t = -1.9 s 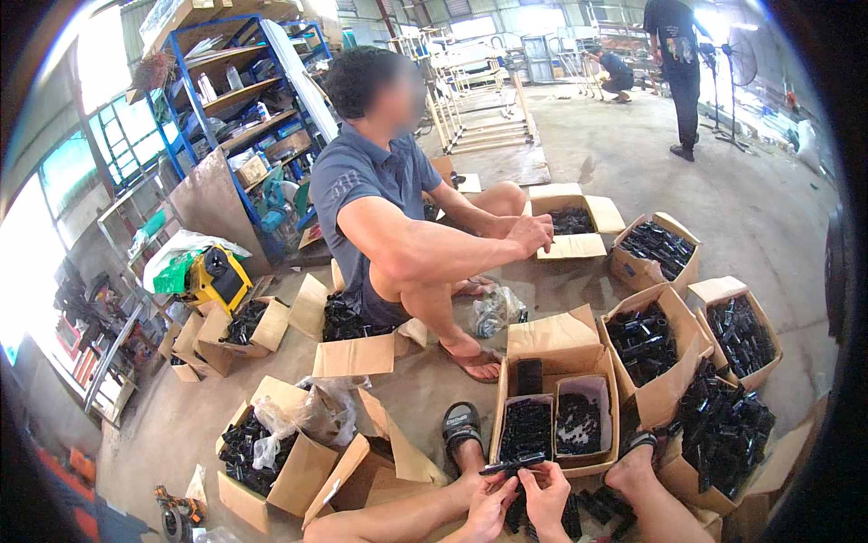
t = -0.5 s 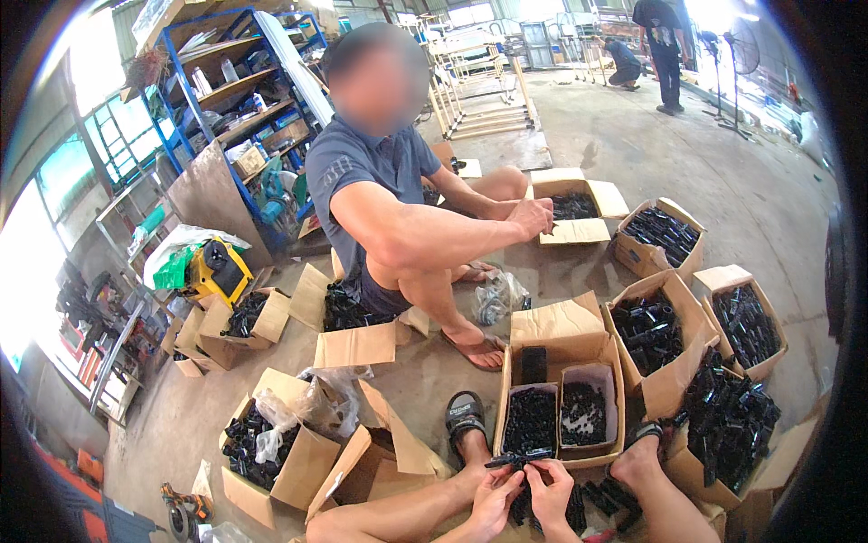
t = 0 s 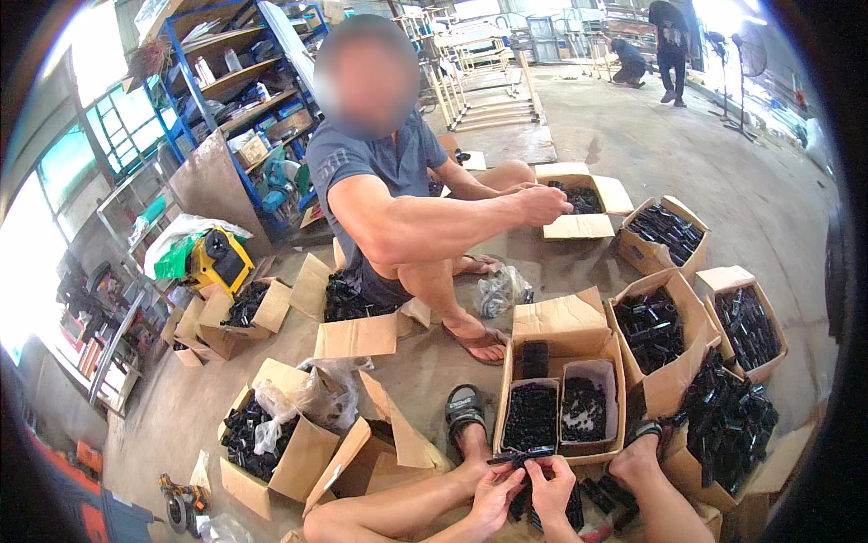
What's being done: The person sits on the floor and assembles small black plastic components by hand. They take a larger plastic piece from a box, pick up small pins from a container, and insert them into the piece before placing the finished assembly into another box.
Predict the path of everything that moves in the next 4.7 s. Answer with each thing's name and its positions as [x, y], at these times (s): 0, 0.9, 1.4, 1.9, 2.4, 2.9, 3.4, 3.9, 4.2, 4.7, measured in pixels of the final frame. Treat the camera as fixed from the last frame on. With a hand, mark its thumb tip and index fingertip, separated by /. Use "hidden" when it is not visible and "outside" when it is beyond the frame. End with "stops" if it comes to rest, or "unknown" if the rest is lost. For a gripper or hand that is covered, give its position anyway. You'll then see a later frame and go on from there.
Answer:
black plastic tube piece: [510, 457] [510, 457] [511, 458] [516, 457] [525, 472] [519, 468] [499, 453] [500, 457] [500, 456] [511, 466]
black plastic tube piece: [541, 452] [541, 452] [541, 454] [546, 454] [555, 470] [555, 468] [533, 468] [579, 494] stops
left hand: [518, 472]/[512, 465] [519, 472]/[513, 465] [519, 473]/[513, 467] [522, 475]/[515, 468] [531, 484]/[539, 476] [527, 476]/[532, 469] [510, 456]/[515, 446] [514, 464]/[510, 447] [512, 467]/[516, 449] [521, 476]/[527, 455]
right hand: [531, 465]/[536, 463] [530, 463]/[535, 463] [530, 466]/[535, 466] [540, 461]/[554, 447] [551, 470]/[552, 466] [551, 471]/[553, 468] [544, 480]/[546, 470] [562, 523]/[575, 499] [574, 507]/[586, 496] [572, 509]/[582, 502]

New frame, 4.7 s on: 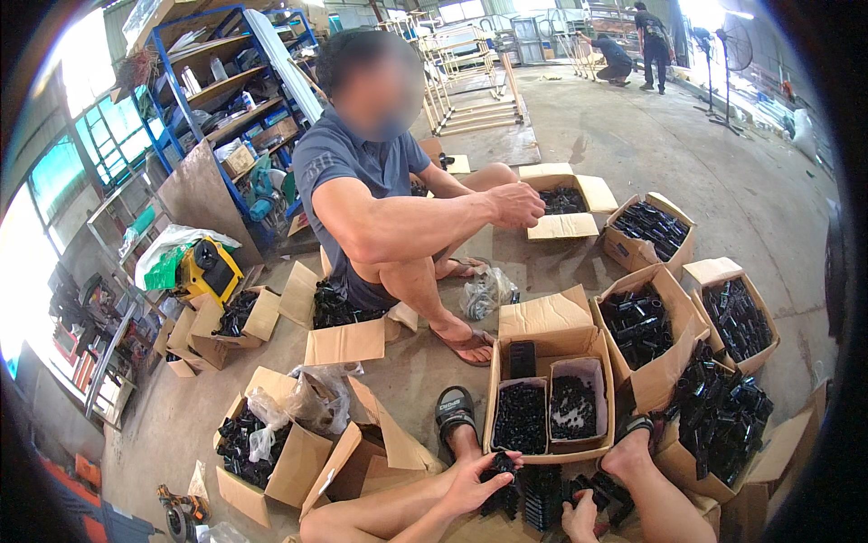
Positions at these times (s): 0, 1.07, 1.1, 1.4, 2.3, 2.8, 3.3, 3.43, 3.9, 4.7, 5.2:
black plastic tube piece: [499, 466] [509, 473] [512, 475] [517, 481] [507, 487] [498, 487] [510, 480] [508, 506] [473, 486] [479, 486] [516, 463]
black plastic tube piece: [574, 491] [541, 482] [534, 480] [539, 495] hidden hidden hidden hidden hidden hidden hidden
small black pin: hidden hidden hidden hidden hidden hidden hidden hidden [534, 416] [515, 441] [540, 459]
left hand: [510, 475]/[515, 454] [516, 484]/[522, 466] [516, 486]/[522, 468] [516, 490]/[521, 471] [524, 496]/[526, 473] [517, 497]/[519, 478] [517, 479]/[505, 443] [503, 498]/[502, 473] [475, 485]/[474, 471] [482, 481]/[481, 466] [520, 465]/[520, 447]
right hand: [566, 506]/[575, 498] [543, 500]/[553, 485] [539, 500]/[548, 485] [527, 503]/[539, 488] [535, 497]/[523, 480] [528, 496]/[515, 478] [522, 505]/[531, 471] [514, 523]/[521, 490] [537, 423]/[539, 412] [518, 444]/[521, 436] [544, 463]/[547, 458]

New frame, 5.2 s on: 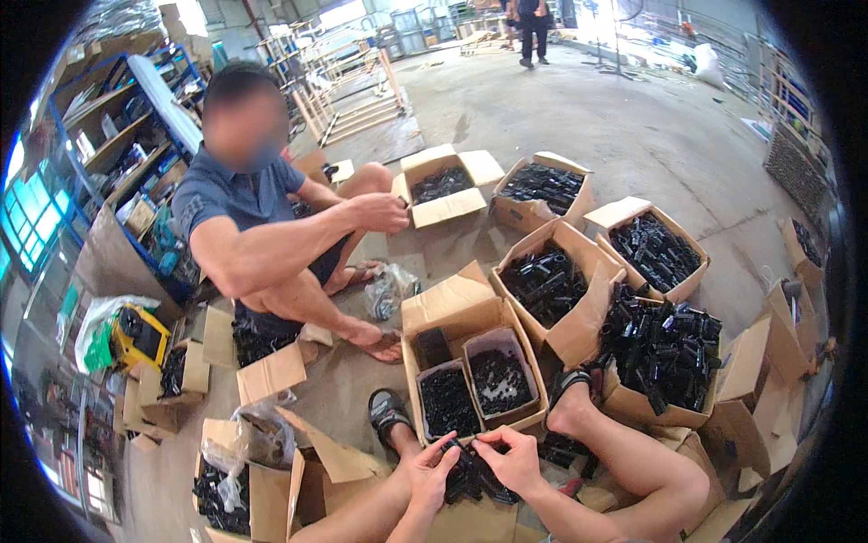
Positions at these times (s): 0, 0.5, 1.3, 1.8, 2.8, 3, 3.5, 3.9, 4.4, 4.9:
black plastic tube piece: [453, 449] [455, 447] [460, 448] [464, 449] [473, 448] [471, 449] [471, 456] [456, 466] [458, 464] [451, 458]
left hand: [458, 450]/[454, 433] [454, 448]/[450, 431] [459, 448]/[456, 431] [464, 450]/[462, 433] [471, 452]/[470, 445] [472, 452]/[479, 451] [470, 461]/[474, 459] [454, 474]/[462, 469] [453, 473]/[457, 474] [445, 467]/[452, 467]
right hand: [479, 443]/[482, 438] [481, 444]/[484, 442] [476, 452]/[479, 450] [479, 454]/[482, 453] [479, 455]/[479, 450] [481, 453]/[479, 450] [481, 459]/[482, 454] [466, 469]/[468, 464] [506, 384]/[503, 383] [498, 380]/[498, 376]

